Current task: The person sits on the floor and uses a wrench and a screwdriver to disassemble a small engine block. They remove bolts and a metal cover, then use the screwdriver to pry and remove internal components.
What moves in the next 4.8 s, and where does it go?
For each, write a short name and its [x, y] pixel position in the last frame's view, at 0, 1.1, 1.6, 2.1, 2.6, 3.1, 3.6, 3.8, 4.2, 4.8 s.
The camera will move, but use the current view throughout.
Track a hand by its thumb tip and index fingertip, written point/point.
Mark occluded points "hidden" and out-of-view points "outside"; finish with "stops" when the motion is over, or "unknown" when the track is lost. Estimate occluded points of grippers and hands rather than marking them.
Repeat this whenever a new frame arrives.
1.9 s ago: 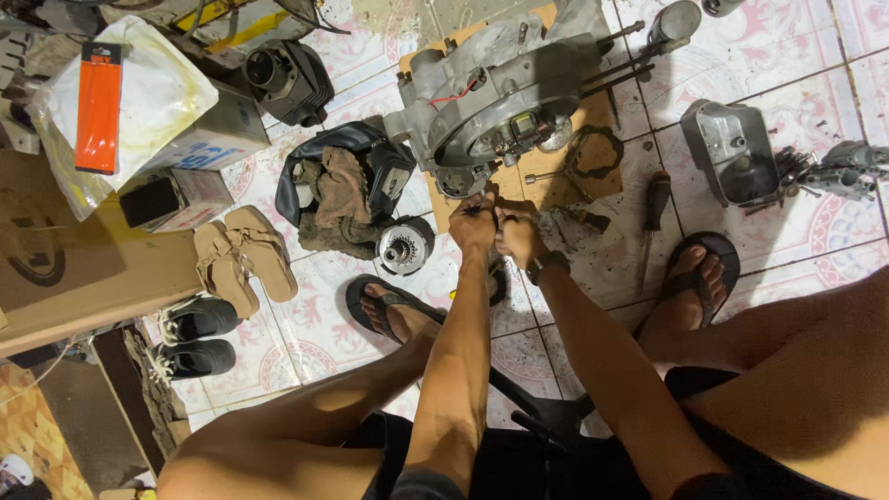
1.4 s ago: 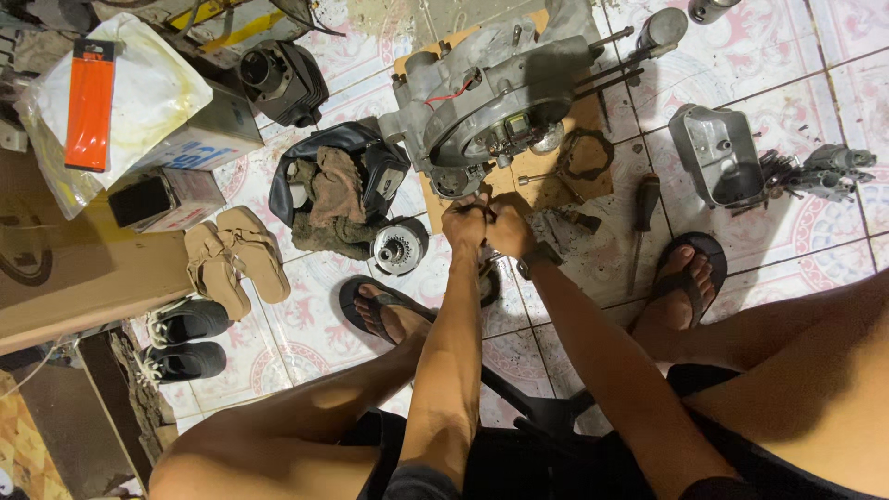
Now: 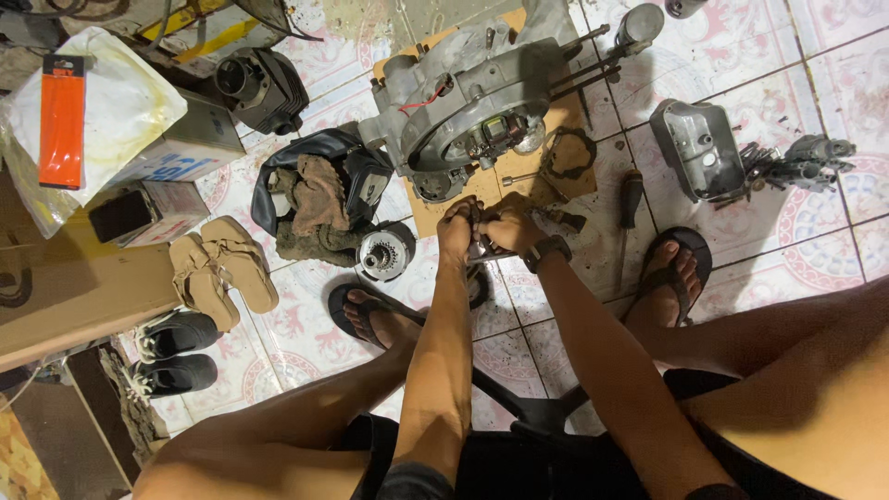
T-handle socket wrench: [482, 242] [515, 226] [513, 232] [492, 241] [503, 234] [483, 237] [447, 249] [449, 245] [442, 243] [441, 242]
small dark metal engine part: [468, 212] [466, 216] [475, 215] [472, 210] [473, 229] [466, 221] [429, 223] [430, 219] stops
left hand: [466, 203]/[472, 200] [456, 210]/[465, 208] [475, 205]/[481, 208] [467, 207]/[473, 205] [474, 217]/[483, 217] [461, 216]/[470, 215] [434, 213]/[434, 209] stops
right hand: [482, 225]/[491, 228] [511, 201]/[512, 217] [497, 220]/[507, 228] [486, 229]/[494, 234] [501, 225]/[502, 235] [481, 227]/[481, 234] [439, 231]/[438, 229] [439, 227]/[436, 226] [441, 236]/[439, 222] [444, 233]/[445, 212]

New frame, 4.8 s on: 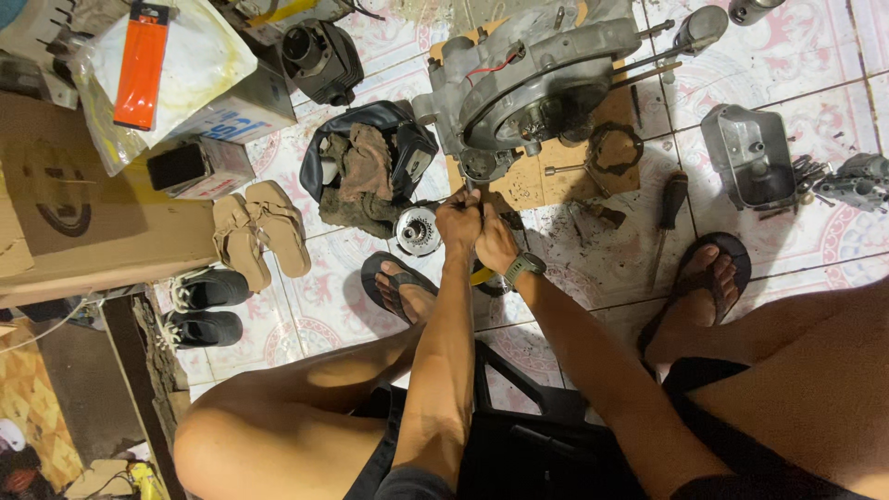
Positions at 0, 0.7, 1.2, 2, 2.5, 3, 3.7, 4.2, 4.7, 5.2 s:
left hand: [476, 192]/[473, 195] [475, 191]/[478, 200] [478, 201]/[480, 206] [484, 199]/[483, 208] [485, 200]/[486, 209] [492, 193]/[483, 195] [486, 189]/[482, 201] [491, 190]/[487, 198] [488, 190]/[486, 196] [488, 190]/[480, 191]
right hand: [482, 220]/[484, 201] [469, 228]/[482, 203] [476, 225]/[466, 210] [460, 227]/[458, 222] [462, 229]/[464, 229] [473, 236]/[477, 242] [489, 232]/[494, 231] [489, 226]/[489, 231] [486, 231]/[484, 228] [489, 228]/[487, 221]

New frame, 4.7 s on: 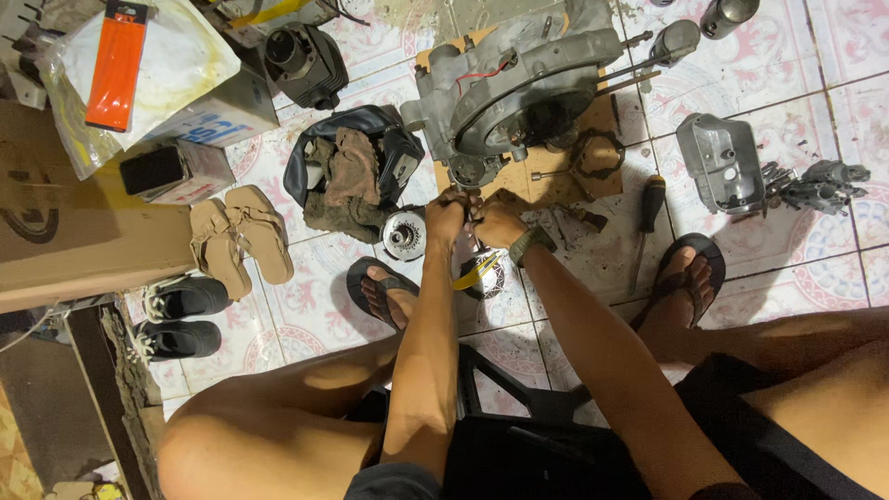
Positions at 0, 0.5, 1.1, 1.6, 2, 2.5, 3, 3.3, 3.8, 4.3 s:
T-handle socket wrench: [472, 233] [471, 236] [472, 235] [473, 237] [472, 238] [472, 238] [476, 240] [479, 241] [484, 242] [548, 257]
small dark metal engine part: [457, 200] [458, 201] [455, 200] [455, 199] [454, 200] [455, 201] [454, 201] [455, 204] [460, 201] [484, 213]
left hand: [473, 196]/[470, 201] [473, 195]/[464, 197] [468, 189]/[458, 191] [465, 191]/[456, 189] [464, 191]/[455, 190] [465, 191]/[455, 189] [464, 190]/[453, 189] [463, 190]/[454, 188] [472, 203]/[467, 204] [480, 213]/[479, 213]
right hand: [471, 236]/[468, 233] [474, 233]/[471, 226] [471, 230]/[472, 227] [467, 235]/[468, 233] [476, 231]/[472, 231] [477, 230]/[475, 232] [473, 229]/[471, 230] [474, 225]/[479, 225] [477, 239]/[485, 236] [544, 264]/[554, 262]

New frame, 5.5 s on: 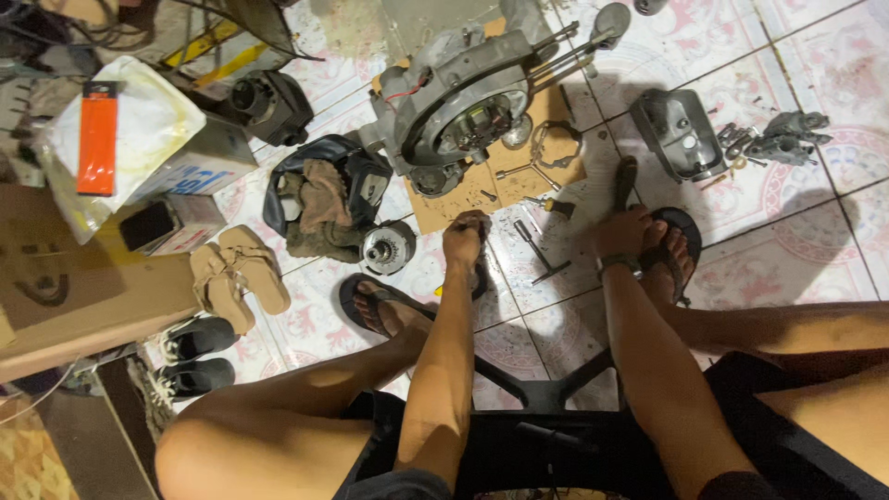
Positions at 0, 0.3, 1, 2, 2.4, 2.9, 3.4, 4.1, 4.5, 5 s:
black-handled screwdriver: [622, 197] [608, 193] [467, 265] [405, 242] stops
small dark metal engine part: [472, 224] [467, 232] [457, 262] hidden hidden hidden hidden hidden hidden hidden
left hand: [477, 219]/[486, 215] [467, 225]/[478, 225] [465, 264]/[466, 263] [416, 259]/[402, 263] [410, 260]/[394, 260] [406, 251]/[392, 255] [402, 245]/[415, 258] [411, 250]/[416, 258] [414, 255]/[418, 262] [408, 254]/[419, 268]
right hand: [615, 218]/[640, 211] [598, 213]/[618, 201] [476, 253]/[472, 242] [410, 221]/[415, 213] [408, 219]/[409, 213] [403, 215]/[405, 209] [406, 214]/[409, 217] [398, 223]/[407, 230] [400, 226]/[406, 229] [405, 225]/[412, 227]

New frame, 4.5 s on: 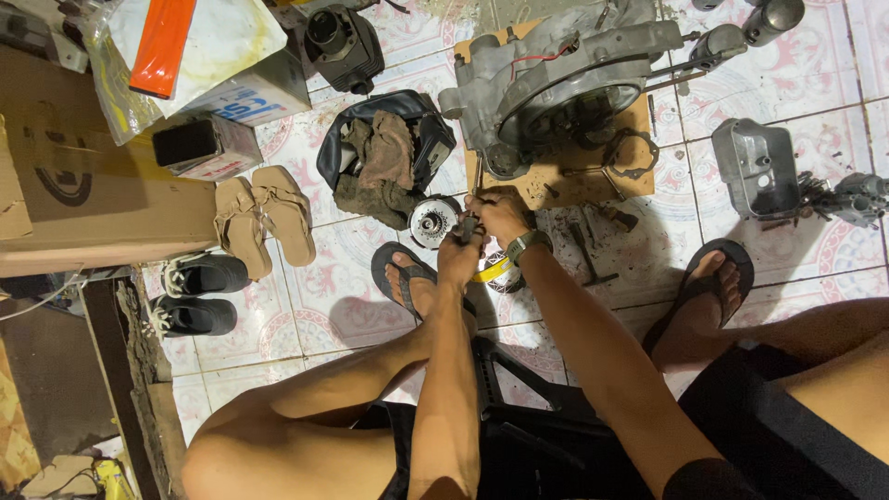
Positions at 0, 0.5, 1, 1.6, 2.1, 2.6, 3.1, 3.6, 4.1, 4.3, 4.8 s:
black-handled screwdriver: [472, 217] [471, 214] [473, 214] [473, 215] [474, 218] [470, 231] [472, 232] [472, 229] [528, 274] [574, 272] [641, 258]
small dark metal engine part: hidden hidden hidden hidden hidden [464, 169] [467, 162] [469, 158] [480, 185] [503, 200] [552, 229]
left hand: [480, 232]/[480, 241] [477, 229]/[481, 246] [475, 231]/[480, 240] [488, 229]/[483, 238] [472, 224]/[462, 237] [469, 163]/[461, 169] [485, 154]/[474, 169] [482, 154]/[480, 171] [478, 187]/[482, 191] [512, 195]/[510, 197] [568, 238]/[554, 241]
right hand: [466, 199]/[468, 205] [471, 200]/[472, 204] [464, 198]/[469, 204] [460, 208]/[467, 221] [457, 207]/[468, 211] [470, 208]/[473, 210] [469, 219]/[467, 212] [467, 207]/[475, 212] [505, 246]/[514, 240] [555, 231]/[562, 237] [645, 235]/[652, 243]

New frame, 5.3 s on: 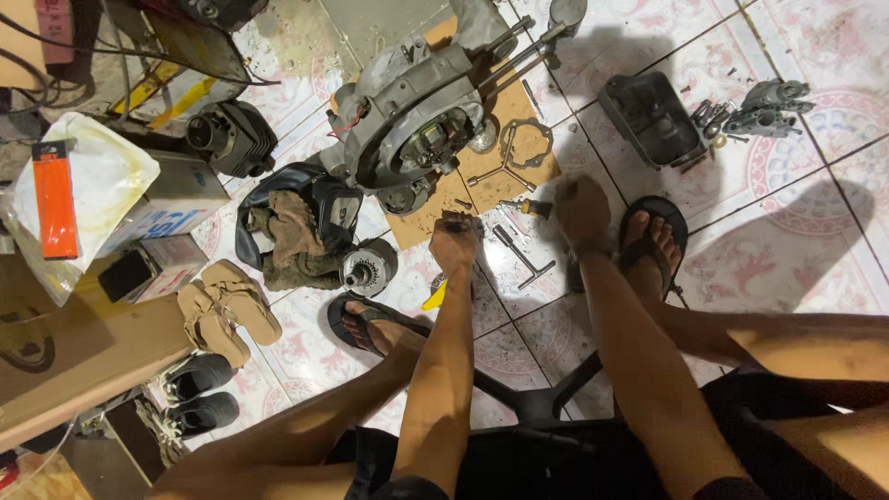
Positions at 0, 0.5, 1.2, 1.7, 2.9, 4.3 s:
small dark metal engine part: [457, 224] [485, 195] [563, 183] [556, 196] [450, 224] [471, 219]
thin metal rod: [531, 100] [539, 99] [757, 167] hidden [723, 160] [723, 160]
short brass-colored socket tool: [535, 207] [535, 207] hidden hidden [512, 216] [511, 206]
left hand: [467, 219]/[462, 227] [484, 197]/[477, 197] [581, 171]/[576, 174] [575, 194]/[568, 192] [455, 218]/[446, 220] [455, 202]/[484, 222]
right hand: [563, 186]/[572, 191] [549, 101]/[550, 102] [725, 183]/[717, 189] [691, 174]/[683, 179] [501, 216]/[501, 207] [504, 201]/[502, 207]

